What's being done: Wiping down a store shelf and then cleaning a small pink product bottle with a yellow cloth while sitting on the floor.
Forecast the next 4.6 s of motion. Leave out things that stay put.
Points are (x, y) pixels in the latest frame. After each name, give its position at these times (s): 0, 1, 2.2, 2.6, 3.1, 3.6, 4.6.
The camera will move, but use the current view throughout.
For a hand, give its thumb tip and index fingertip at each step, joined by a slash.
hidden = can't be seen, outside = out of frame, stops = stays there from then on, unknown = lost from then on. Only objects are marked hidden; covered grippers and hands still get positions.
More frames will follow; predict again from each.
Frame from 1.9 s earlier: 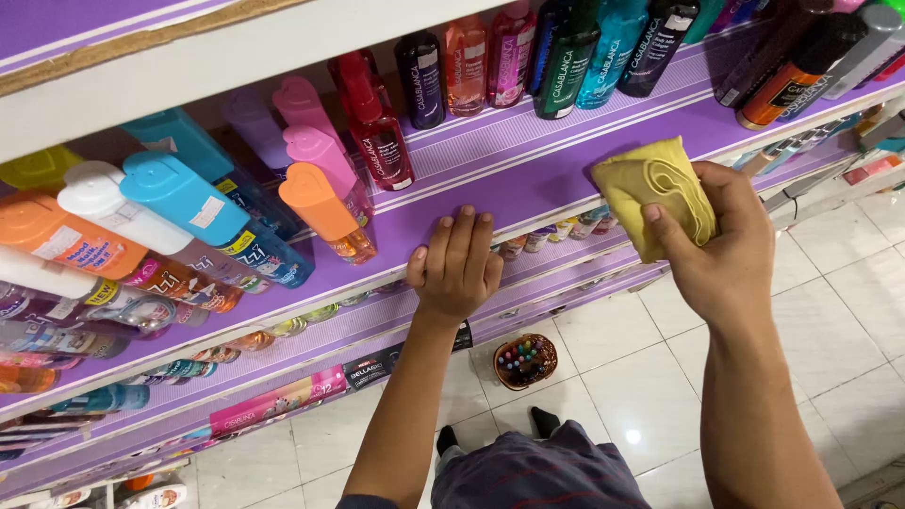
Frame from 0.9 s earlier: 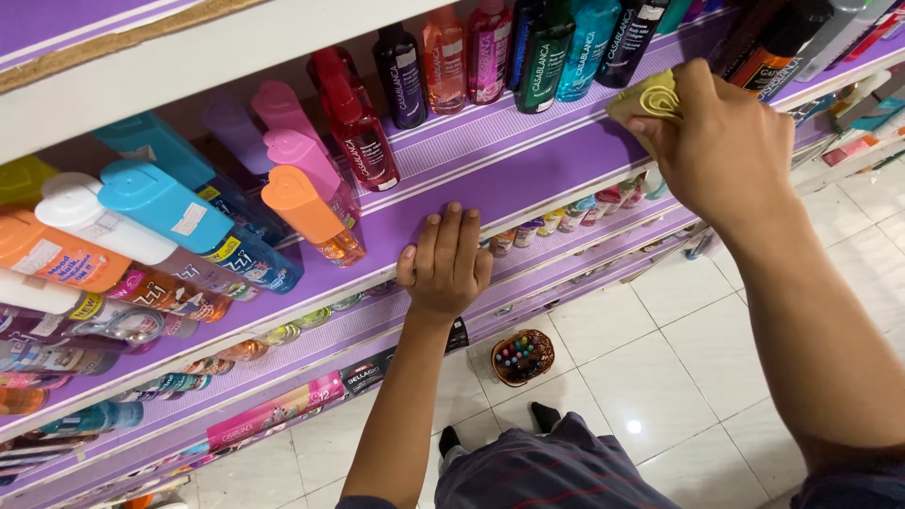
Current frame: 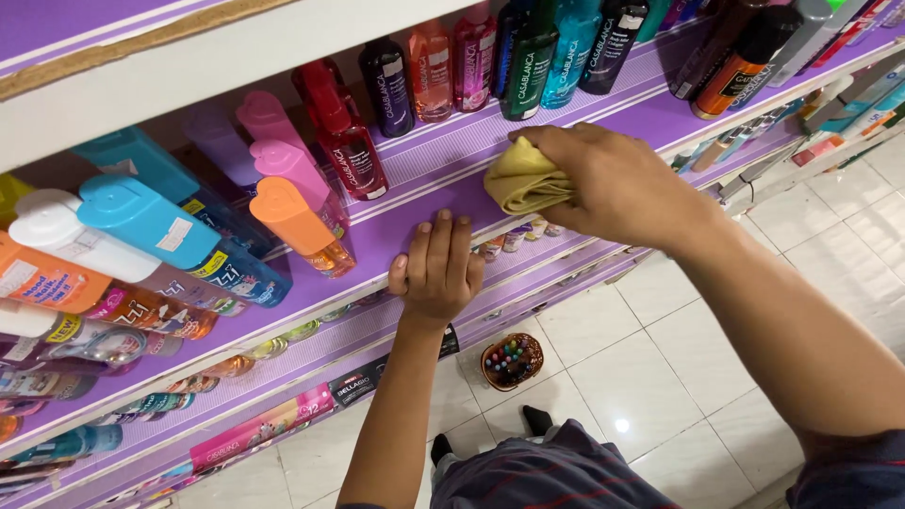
yellow cloth: (525, 180) (615, 143) (614, 142) (617, 142) (561, 196) (604, 132) (571, 160)
right hand: (550, 208)/(525, 140) (646, 158)/(627, 125) (642, 157)/(627, 121) (640, 158)/(627, 123) (580, 197)/(579, 187) (624, 147)/(623, 125) (601, 178)/(586, 148)

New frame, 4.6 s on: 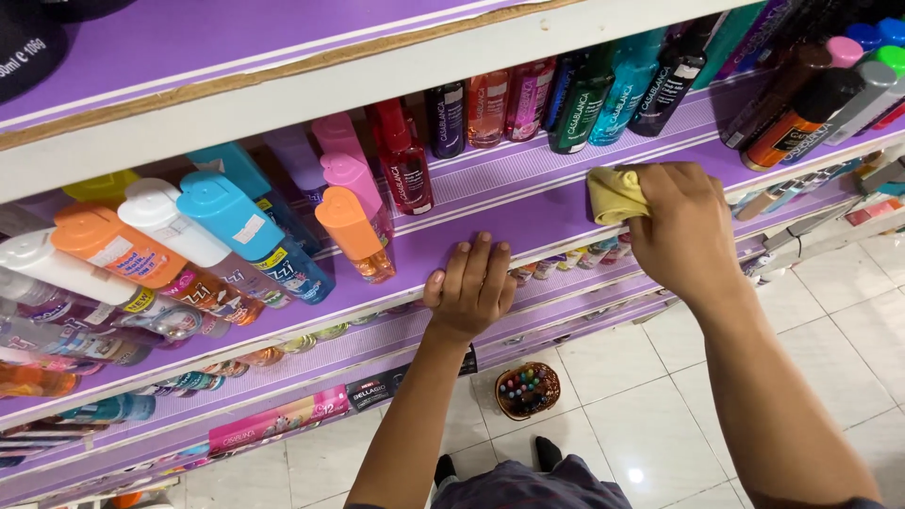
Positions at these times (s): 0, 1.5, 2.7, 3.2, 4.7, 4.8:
yellow cloth: (615, 195) (620, 185) (616, 213) (557, 208) (502, 207) (475, 186)
left hand: (506, 266)/(502, 243) (506, 267)/(500, 241) (504, 267)/(497, 244) (487, 270)/(499, 246) (473, 273)/(481, 244) (478, 269)/(479, 239)
right hand: (643, 215)/(632, 185) (649, 178)/(637, 171) (597, 235)/(594, 209) (554, 206)/(551, 186) (485, 217)/(488, 204) (461, 185)/(463, 172)

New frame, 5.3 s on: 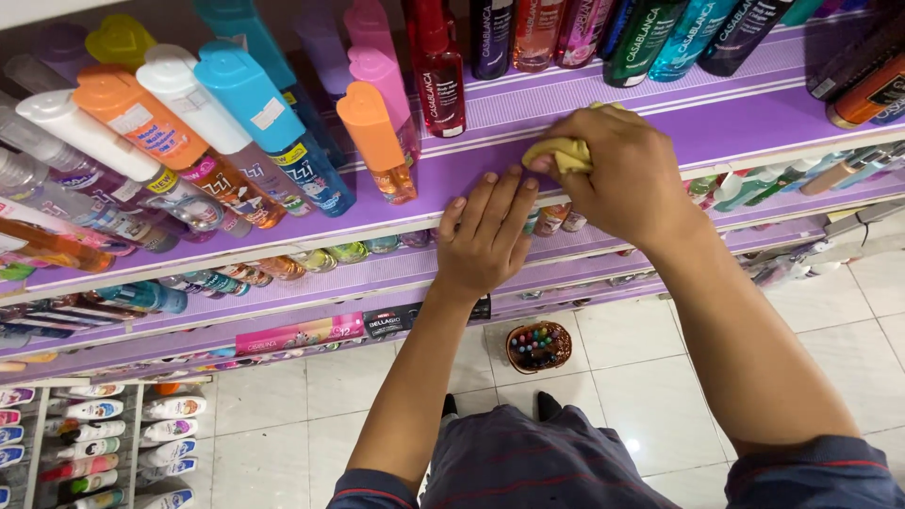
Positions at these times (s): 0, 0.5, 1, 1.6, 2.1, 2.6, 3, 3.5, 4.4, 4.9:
yellow cloth: (561, 153) (733, 290) (649, 390) (645, 377) (575, 427) (560, 456) outside outside (524, 498) (492, 422)
left hand: (520, 217)/(529, 179) (507, 210)/(517, 185) (512, 215)/(527, 187) (620, 384)/(580, 321) (541, 414)/(546, 382) (526, 438)/(543, 424) (555, 478)/(559, 472) (531, 508)/(539, 505) (485, 497)/(502, 497) (370, 455)/(382, 451)
right hand: (555, 164)/(547, 150) (771, 313)/(732, 266) (653, 395)/(653, 376) (672, 382)/(659, 355) (611, 445)/(600, 402) (622, 457)/(632, 417) outside/(577, 467) (608, 488)/(597, 472) (566, 447)/(545, 430) (629, 386)/(598, 369)

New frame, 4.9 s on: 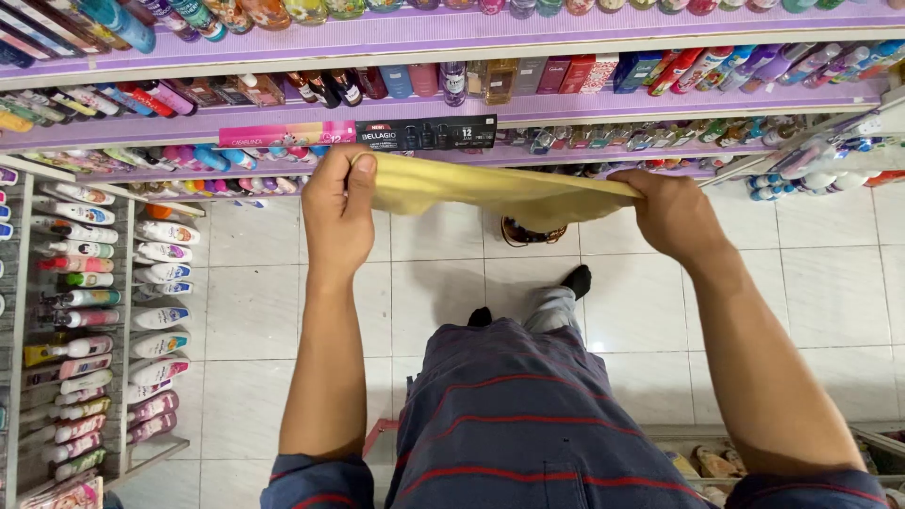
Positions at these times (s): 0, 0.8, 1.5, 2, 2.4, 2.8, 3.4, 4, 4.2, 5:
yellow cloth: (495, 191) (545, 324) (672, 173) (558, 241) (592, 244) (598, 230) (599, 272) (607, 212) (591, 206) (618, 205)
left hand: (366, 158)/(379, 165) (452, 278)/(457, 281) (500, 222)/(514, 235) (448, 189)/(456, 194) (571, 231)/(576, 233) (594, 284)/(619, 249) (528, 256)/(562, 233) (520, 209)/(510, 202) (504, 192)/(497, 181) (505, 189)/(503, 143)
right hand: (642, 198)/(613, 180) (641, 338)/(622, 334) (877, 221)/(882, 187) (659, 273)/(643, 266) (598, 233)/(589, 264) (574, 277)/(579, 274) (656, 300)/(649, 294) (685, 221)/(688, 191) (680, 207)/(698, 200) (723, 205)/(746, 187)

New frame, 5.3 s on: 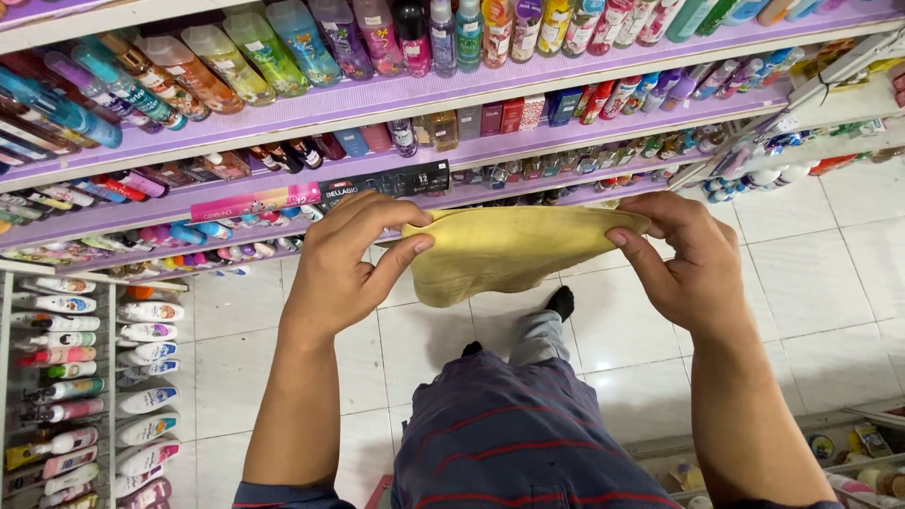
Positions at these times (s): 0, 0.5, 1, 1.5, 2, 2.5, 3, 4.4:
yellow cloth: (516, 247) (494, 239) (484, 253) (472, 256) (443, 265) (468, 250) (483, 252) (482, 253)
left hand: (431, 244)/(420, 224) (426, 236)/(413, 224) (420, 234)/(401, 227) (425, 242)/(425, 225) (429, 232)/(428, 218) (413, 226)/(412, 218) (400, 242)/(398, 230) (409, 234)/(395, 232)
right hand: (612, 233)/(635, 203) (596, 239)/(604, 227) (603, 238)/(606, 229) (573, 265)/(565, 259) (539, 296)/(520, 291) (568, 260)/(557, 243) (598, 249)/(592, 235) (597, 245)/(595, 240)

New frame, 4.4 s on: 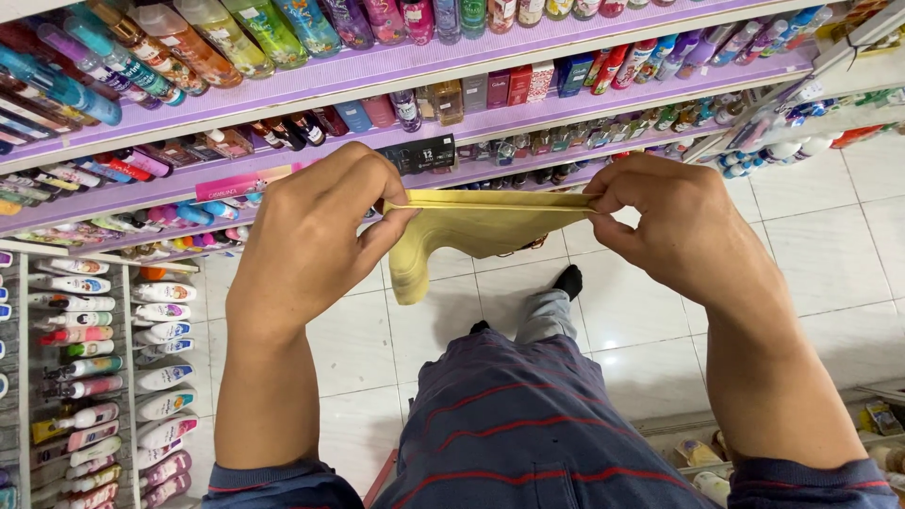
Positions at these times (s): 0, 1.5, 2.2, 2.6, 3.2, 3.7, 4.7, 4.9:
yellow cloth: (484, 226) (519, 180) (519, 281) (513, 229) (517, 180) (516, 134) (508, 269) (506, 256)
left hand: (407, 206)/(392, 204) (375, 146)/(372, 133) (474, 260)/(477, 261) (456, 246)/(438, 216) (428, 197)/(429, 172) (398, 130)/(391, 109) (456, 260)/(461, 260) (453, 263)/(435, 255)
right hand: (604, 218)/(603, 213) (672, 126)/(676, 98) (557, 255)/(555, 251) (572, 255)/(572, 221) (599, 183)/(599, 147) (630, 94)/(640, 81) (547, 258)/(544, 253) (554, 257)/(570, 237)

